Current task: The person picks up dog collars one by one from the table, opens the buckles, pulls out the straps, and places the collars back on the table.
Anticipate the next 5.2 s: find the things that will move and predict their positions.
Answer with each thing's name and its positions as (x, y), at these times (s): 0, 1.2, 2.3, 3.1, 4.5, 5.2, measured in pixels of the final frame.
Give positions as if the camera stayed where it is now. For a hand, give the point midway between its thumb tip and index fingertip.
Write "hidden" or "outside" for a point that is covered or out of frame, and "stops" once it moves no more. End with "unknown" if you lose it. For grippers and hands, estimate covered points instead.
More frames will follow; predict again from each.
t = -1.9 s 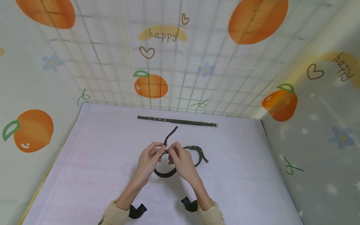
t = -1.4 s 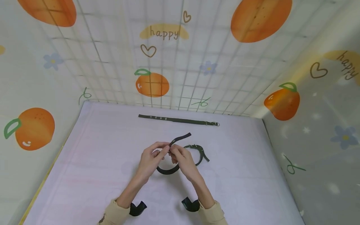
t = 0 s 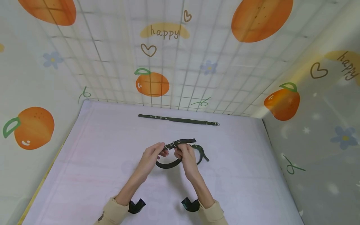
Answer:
black dog collar: (167, 166) (169, 168) (169, 174) (170, 151) (176, 125) (176, 125)
left hand: (178, 146) (177, 150) (176, 153) (150, 137) (157, 120) (156, 118)
right hand: (190, 147) (194, 147) (197, 148) (222, 130) (226, 126) (227, 124)

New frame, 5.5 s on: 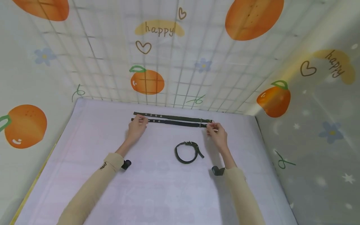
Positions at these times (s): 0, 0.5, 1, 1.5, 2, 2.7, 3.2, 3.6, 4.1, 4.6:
olive green dog collar: (186, 162) (186, 162) (190, 163) (189, 162) (189, 158) (183, 149) (175, 145) (172, 147) stops
left hand: (160, 118) (182, 134) (191, 144) (190, 143) (185, 144) (189, 145) (184, 143) (181, 143) (184, 143) (182, 141)
right hand: (219, 124) (208, 136) (203, 142) (203, 140) (198, 138) (190, 144) (189, 140) (186, 143) stops

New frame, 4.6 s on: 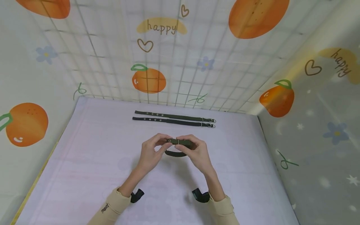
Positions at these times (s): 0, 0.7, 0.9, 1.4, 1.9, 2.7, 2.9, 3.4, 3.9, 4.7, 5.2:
olive green dog collar: (176, 153) (175, 154) (174, 155) (174, 155) (174, 155) (174, 154) (174, 154) (170, 154) (171, 156) (171, 158) (171, 166)

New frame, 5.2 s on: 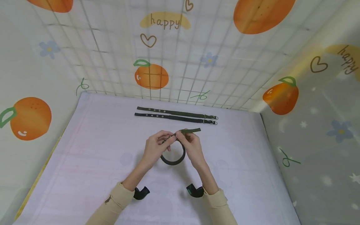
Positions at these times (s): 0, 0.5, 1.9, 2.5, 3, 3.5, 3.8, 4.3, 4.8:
olive green dog collar: (173, 162) (172, 167) (171, 169) (171, 170) (171, 167) (169, 163) (169, 162) (170, 161) (172, 159)
left hand: (186, 136) (183, 135) (179, 135) (181, 136) (180, 135) (178, 133) (180, 134) (180, 135) (177, 141)
right hand: (187, 133) (185, 134) (181, 138) (182, 140) (184, 136) (187, 134) (184, 136) (183, 139) (186, 137)

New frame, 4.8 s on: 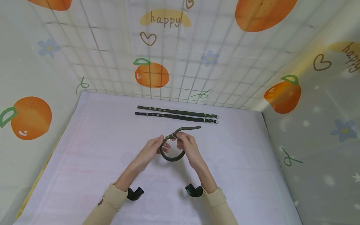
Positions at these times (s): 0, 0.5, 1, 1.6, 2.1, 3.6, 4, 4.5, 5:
olive green dog collar: (173, 159) (172, 158) (171, 160) (171, 159) (169, 162) (172, 160) (173, 139) (172, 124) (175, 124)
left hand: (178, 140) (176, 142) (180, 138) (177, 141) (180, 137) (171, 135) (150, 121) (149, 117) (153, 117)
right hand: (187, 136) (191, 134) (188, 136) (193, 134) (189, 137) (200, 130) (220, 121) (224, 122) (226, 123)

